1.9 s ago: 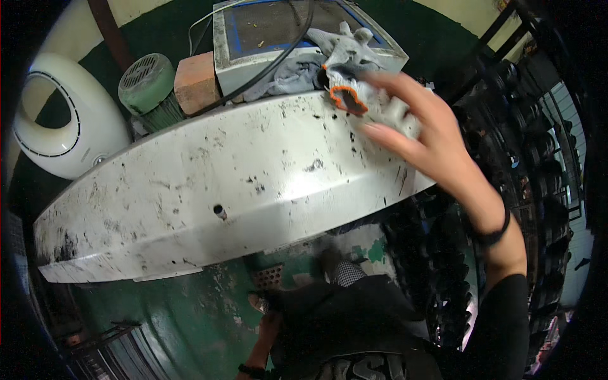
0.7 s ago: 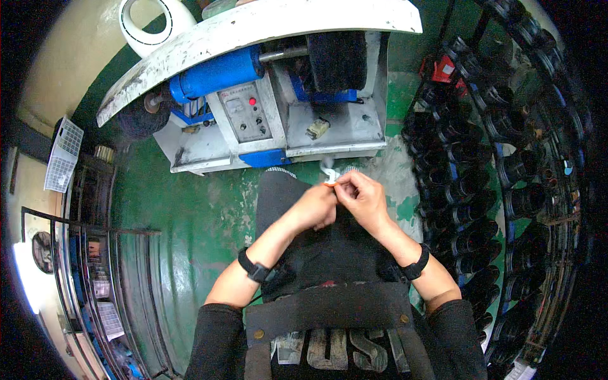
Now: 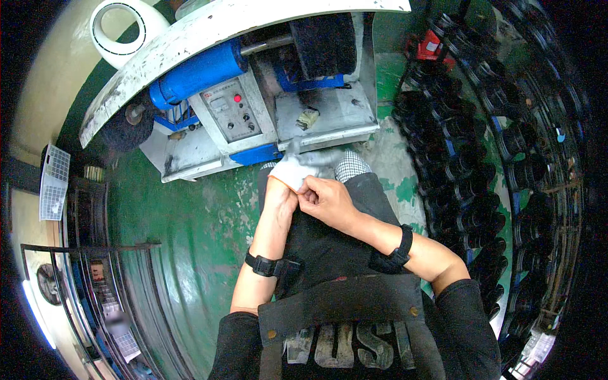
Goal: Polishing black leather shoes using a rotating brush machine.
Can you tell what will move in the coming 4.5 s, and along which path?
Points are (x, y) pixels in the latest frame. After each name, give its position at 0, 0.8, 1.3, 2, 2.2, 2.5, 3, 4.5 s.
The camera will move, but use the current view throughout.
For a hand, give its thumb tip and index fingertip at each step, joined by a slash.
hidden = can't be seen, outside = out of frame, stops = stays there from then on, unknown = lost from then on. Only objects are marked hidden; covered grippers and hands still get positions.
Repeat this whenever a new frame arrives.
left hand: (294, 157)/(300, 156) (324, 130)/(332, 121) (330, 118)/(337, 106) (339, 128)/(356, 126) (364, 143)/(370, 127) (367, 145)/(377, 133) (329, 171)/(333, 164) (349, 167)/(348, 148)
right hand: (299, 197)/(305, 193) (299, 197)/(307, 192) (307, 205)/(312, 199) (359, 135)/(356, 133) (365, 123)/(364, 131) (380, 109)/(382, 120) (382, 104)/(385, 115) (362, 154)/(354, 140)

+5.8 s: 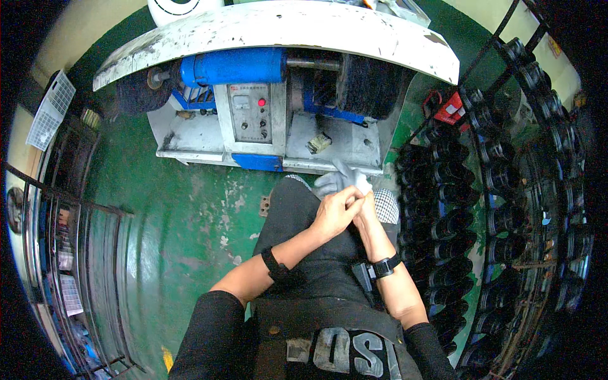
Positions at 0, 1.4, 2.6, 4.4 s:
left hand: (363, 202)/(358, 200) (370, 248)/(369, 242) (355, 213)/(360, 201) (343, 169)/(352, 177)
right hand: (359, 179)/(348, 176) (337, 178)/(343, 175) (332, 205)/(336, 204) (398, 203)/(386, 191)

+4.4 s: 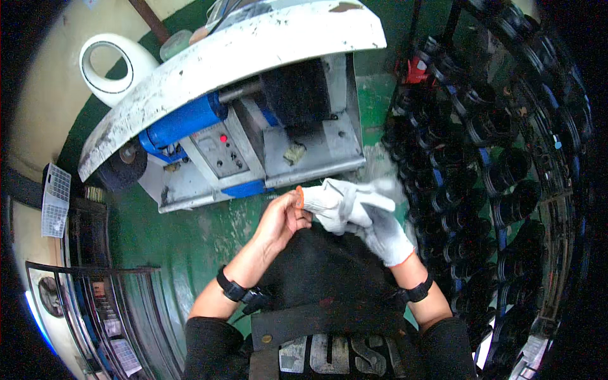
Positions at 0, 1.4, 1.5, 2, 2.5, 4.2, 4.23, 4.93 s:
left hand: (292, 191)/(305, 195) (304, 232)/(300, 223) (305, 232)/(303, 222) (282, 211)/(284, 208) (303, 188)/(316, 187) (320, 225)/(316, 218) (328, 227)/(326, 216) (233, 173)/(233, 174)
right hand: (363, 205)/(348, 194) (313, 226)/(318, 222) (309, 228)/(312, 223) (299, 241)/(307, 241) (290, 253)/(292, 248) (288, 251)/(286, 246) (288, 253)/(285, 249) (373, 194)/(369, 192)

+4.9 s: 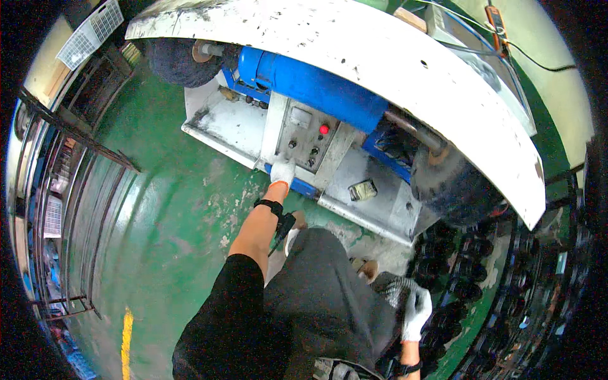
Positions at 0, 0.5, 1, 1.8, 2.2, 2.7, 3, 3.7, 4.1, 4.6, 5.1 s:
left hand: (294, 157)/(291, 156) (292, 145)/(286, 144) (291, 145)/(284, 142) (294, 148)/(289, 142) (293, 149)/(288, 143) (291, 152)/(289, 143) (333, 207)/(329, 203) (396, 231)/(394, 224) (346, 229)/(347, 220) (329, 217)/(326, 215) (328, 270)/(317, 260)
right hand: (414, 293)/(413, 290) (412, 290)/(412, 288) (411, 291)/(411, 291) (411, 289)/(411, 290) (411, 288)/(411, 288) (403, 287)/(412, 277) (387, 295)/(395, 288) (452, 261)/(457, 257) (424, 290)/(424, 283) (414, 310)/(416, 311) (408, 324)/(410, 330)

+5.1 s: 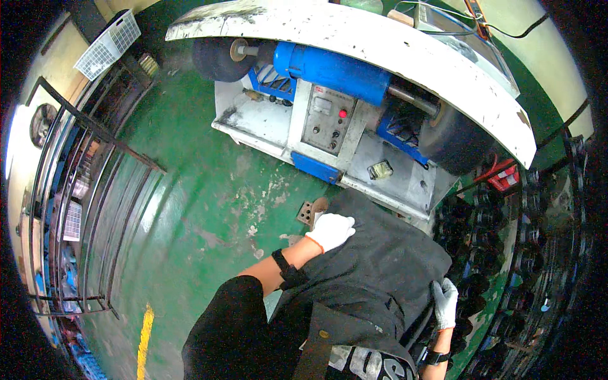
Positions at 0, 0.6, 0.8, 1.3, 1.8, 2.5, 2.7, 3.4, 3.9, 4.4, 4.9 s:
black leather shoe: hidden hidden hidden hidden hidden hidden hidden hidden hidden (546, 87) (469, 124)
black leather shoe: hidden hidden hidden hidden hidden hidden hidden hidden hidden (572, 96) (527, 115)
left hand: (356, 233)/(345, 226) (329, 160)/(322, 159) (317, 143)/(306, 138) (314, 135)/(305, 133) (312, 136)/(306, 137) (300, 143)/(303, 140) (321, 165)/(322, 165) (377, 204)/(377, 202) (381, 201)/(380, 199) (373, 208)/(373, 205) (406, 182)/(410, 182)
right hand: (434, 285)/(436, 292) (448, 263)/(453, 257) (429, 258)/(435, 245) (432, 253)/(435, 245) (432, 253)/(435, 245) (423, 243)/(428, 234) (482, 235)/(484, 230) unknown

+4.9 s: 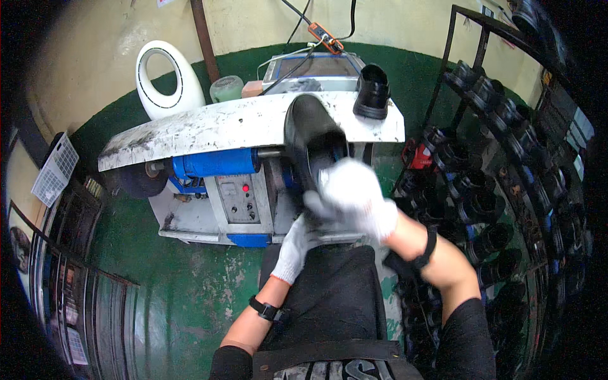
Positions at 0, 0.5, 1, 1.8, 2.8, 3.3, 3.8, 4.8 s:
black leather shoe: (315, 147) (332, 246) (333, 236) (325, 227) (308, 223) (322, 225) (337, 224) (391, 50)
left hand: (296, 218)/(309, 215) (308, 240)/(336, 244) (308, 206)/(332, 207) (307, 205)/(316, 205) (310, 202)/(320, 201) (293, 186)/(304, 181) (315, 203)/(336, 199) (321, 207)/(332, 208)
right hand: (313, 195)/(333, 195) (336, 247)/(326, 244) (340, 218)/(340, 213) (343, 210)/(341, 200) (347, 208)/(346, 198) (330, 199)/(334, 182) (359, 198)/(333, 195) (392, 111)/(403, 103)

